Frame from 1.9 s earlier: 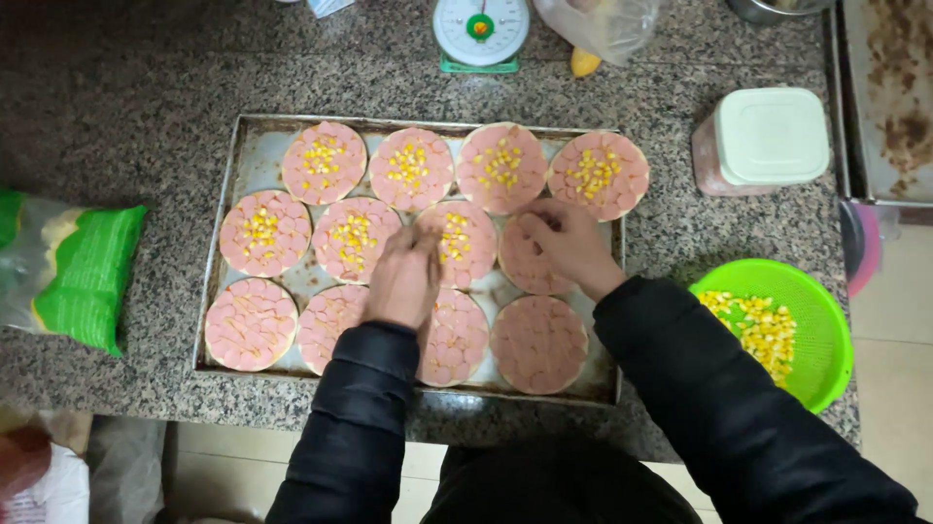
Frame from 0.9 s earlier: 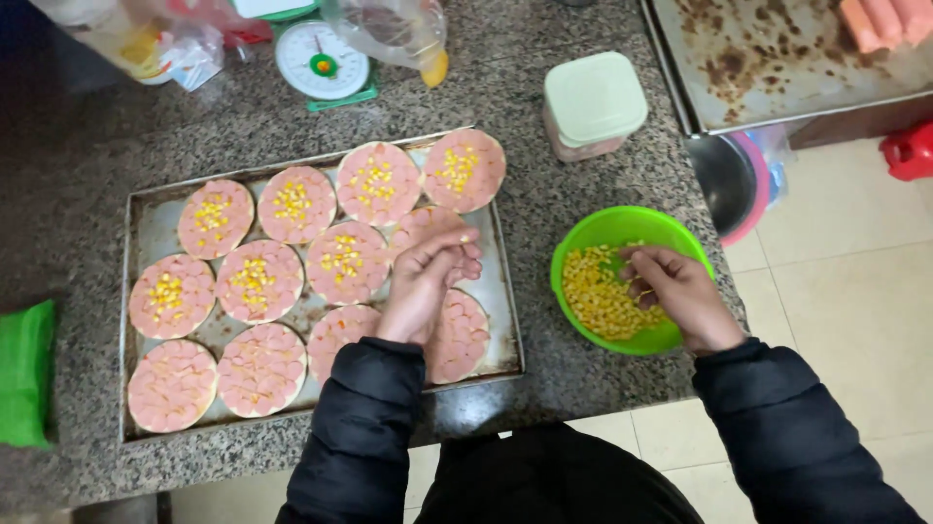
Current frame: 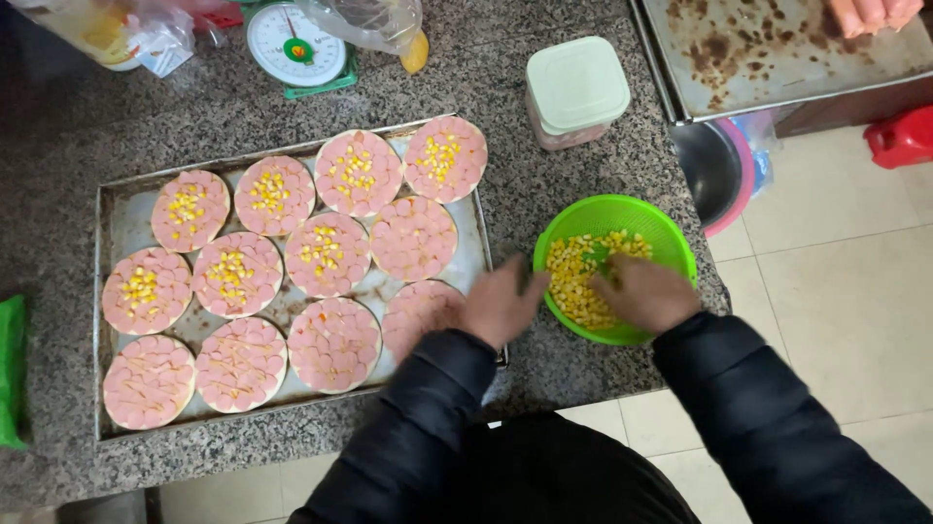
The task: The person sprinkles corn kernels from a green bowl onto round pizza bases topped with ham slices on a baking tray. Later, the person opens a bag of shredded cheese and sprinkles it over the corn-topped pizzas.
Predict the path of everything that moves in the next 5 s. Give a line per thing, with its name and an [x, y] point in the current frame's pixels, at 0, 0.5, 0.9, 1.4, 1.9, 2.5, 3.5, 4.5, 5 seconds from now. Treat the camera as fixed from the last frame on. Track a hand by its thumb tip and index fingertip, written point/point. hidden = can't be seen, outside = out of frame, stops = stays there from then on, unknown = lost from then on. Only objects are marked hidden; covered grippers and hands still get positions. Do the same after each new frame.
handful of corn kernels: hidden hidden hidden [537, 259] [428, 244] [417, 237] [408, 233] stops
left hand: [551, 276]/[526, 263] [539, 274]/[542, 279] [545, 288]/[548, 279] [503, 258]/[496, 234] [431, 252]/[429, 234] [412, 227]/[420, 210] [391, 234]/[398, 228] [413, 246]/[418, 236] [412, 252]/[419, 245]
right hand: [588, 275]/[608, 268] [548, 277]/[563, 280] [597, 233]/[598, 261] [528, 234]/[513, 237] [427, 230]/[422, 243] [432, 221]/[428, 212] [426, 234]/[431, 229] [450, 224]/[440, 220] [451, 217]/[439, 214]

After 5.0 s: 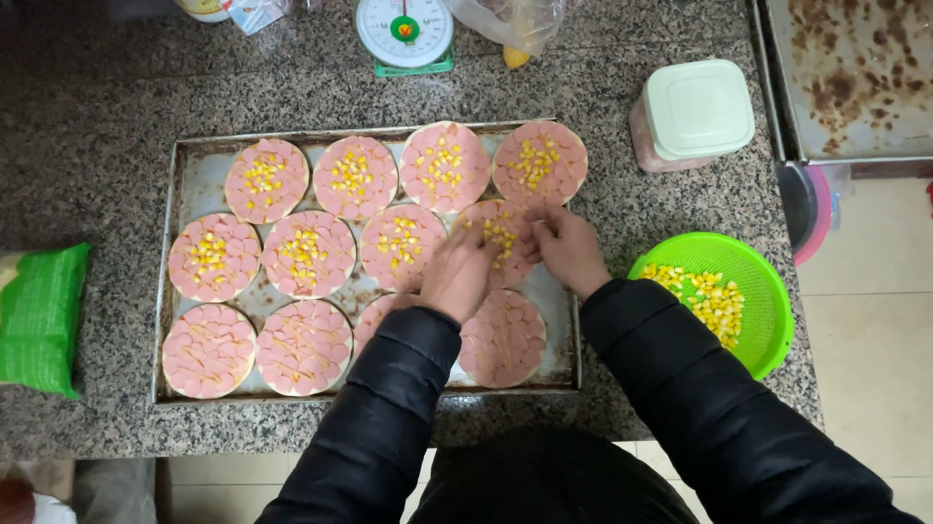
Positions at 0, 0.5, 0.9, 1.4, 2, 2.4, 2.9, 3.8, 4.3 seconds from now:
left hand: [490, 258]/[497, 251] [465, 241]/[481, 227] [461, 244]/[475, 231] [443, 241]/[456, 227] [472, 245]/[477, 224] [548, 273]/[565, 248] [627, 315]/[600, 285] [612, 340]/[601, 323] [587, 341]/[586, 322]
right hand: [533, 228]/[519, 222] [529, 227]/[521, 229] [533, 226]/[523, 221] [523, 215]/[517, 204] [612, 233]/[602, 229] [723, 277]/[705, 280] [643, 286]/[663, 277] [689, 257]/[679, 273] [675, 266]/[669, 306]

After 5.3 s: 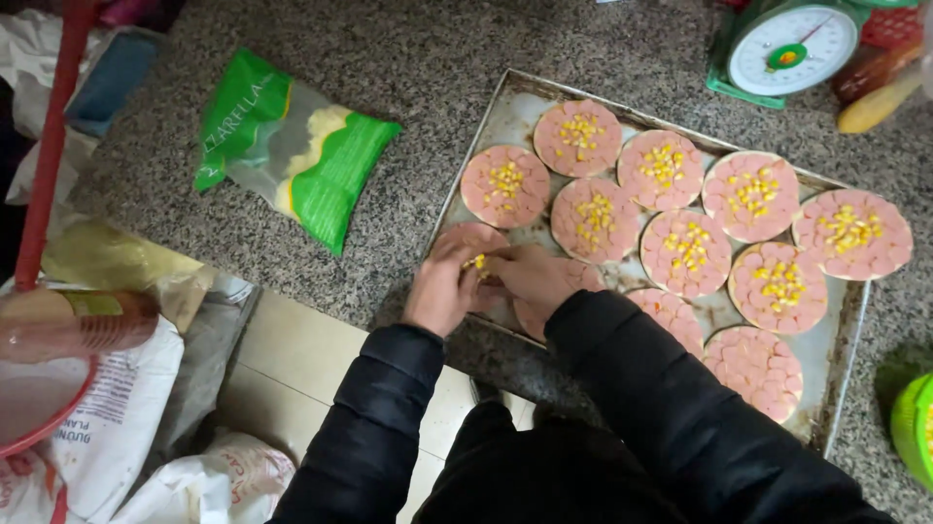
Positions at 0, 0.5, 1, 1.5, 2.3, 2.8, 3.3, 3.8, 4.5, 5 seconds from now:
left hand: [489, 264]/[490, 246] [475, 248]/[487, 235] [459, 267]/[466, 251] [454, 261]/[466, 249] [478, 249]/[482, 245] [465, 274]/[466, 269] [460, 276]/[459, 274] [453, 279]/[459, 255] [459, 286]/[465, 267] [450, 285]/[456, 274]
right hand: [477, 256]/[476, 268] [493, 247]/[485, 241] [494, 251]/[488, 242] [485, 253]/[477, 243] [484, 245]/[484, 235] [496, 240]/[491, 228] [474, 252]/[474, 241] [504, 259]/[490, 247] [490, 261]/[486, 254] [491, 275]/[492, 270]

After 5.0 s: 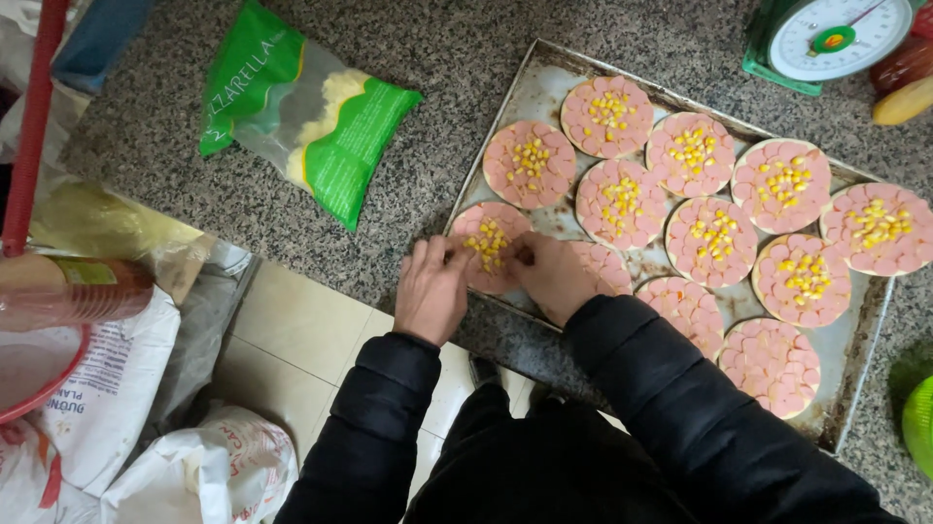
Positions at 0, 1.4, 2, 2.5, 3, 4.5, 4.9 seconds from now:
handful of corn kernels: hidden hidden hidden hidden outside [575, 289] [576, 284]
left hand: [468, 270]/[474, 258] [904, 417]/[894, 381] [901, 429]/[878, 381] [887, 443]/[878, 407] outside/[932, 422] [583, 277]/[602, 257] [580, 272]/[592, 265]
right hand: [507, 260]/[507, 255] outside [910, 398]/[888, 408] outside outside [582, 269]/[576, 258] [597, 276]/[584, 266]

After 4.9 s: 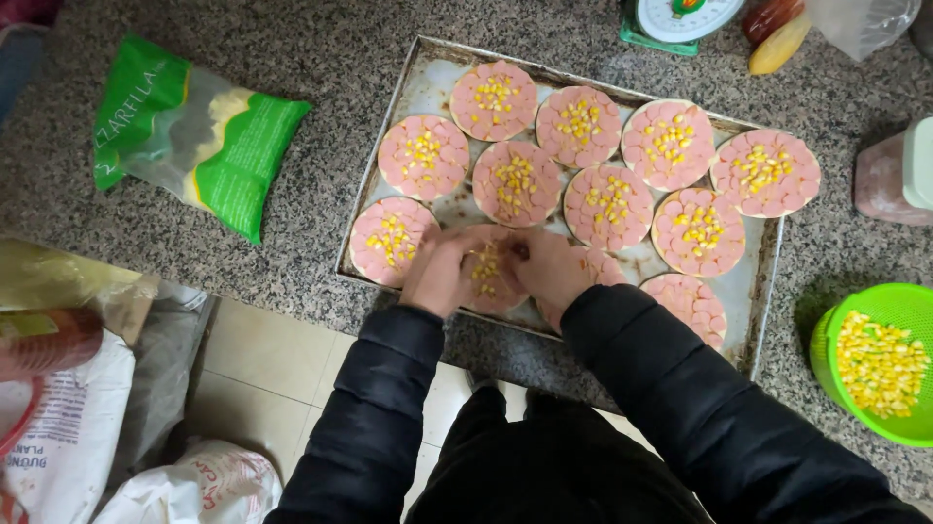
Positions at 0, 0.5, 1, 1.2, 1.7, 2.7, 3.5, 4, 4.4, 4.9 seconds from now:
left hand: [484, 252]/[497, 244] [470, 260]/[481, 254] [467, 262]/[482, 241] [464, 259]/[480, 245] [481, 278]/[484, 261] [441, 261]/[458, 248] [671, 288]/[672, 280] [821, 371]/[795, 321] [817, 368]/[790, 327] [785, 333]/[778, 306]
right hand: [511, 255]/[501, 247] [511, 261]/[502, 251] [502, 247]/[493, 238] [509, 249]/[498, 238] [511, 240]/[511, 241] [520, 248]/[518, 235] [774, 294]/[758, 282] [818, 331]/[822, 329] [807, 328]/[802, 337] [884, 317]/[853, 339]

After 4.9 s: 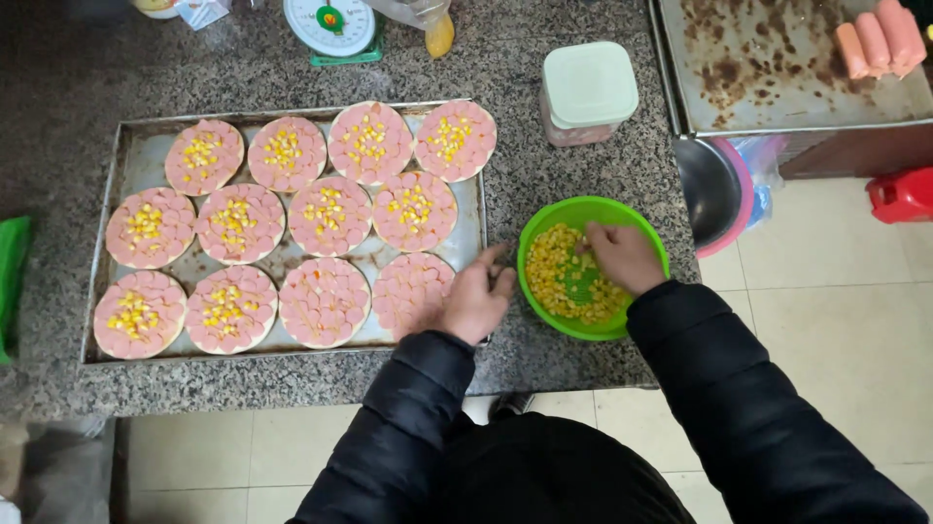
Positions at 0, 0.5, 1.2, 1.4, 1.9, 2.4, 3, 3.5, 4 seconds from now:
handful of corn kernels: hidden [581, 263] [324, 299] [318, 306] [319, 298] stops
left hand: [512, 272]/[511, 249] [483, 293]/[481, 273] [336, 299]/[331, 280] [331, 305]/[329, 287] [311, 288]/[319, 281] [307, 306]/[318, 295] [316, 287]/[328, 269] [283, 297]/[297, 274] [313, 320]/[326, 302]
right hand: [587, 228]/[587, 254] [575, 240]/[574, 247] [315, 287]/[335, 283] [336, 293]/[336, 289] [349, 285]/[343, 276] [337, 286]/[330, 278] [355, 286]/[350, 275] [357, 298]/[352, 288] [365, 285]/[364, 275]

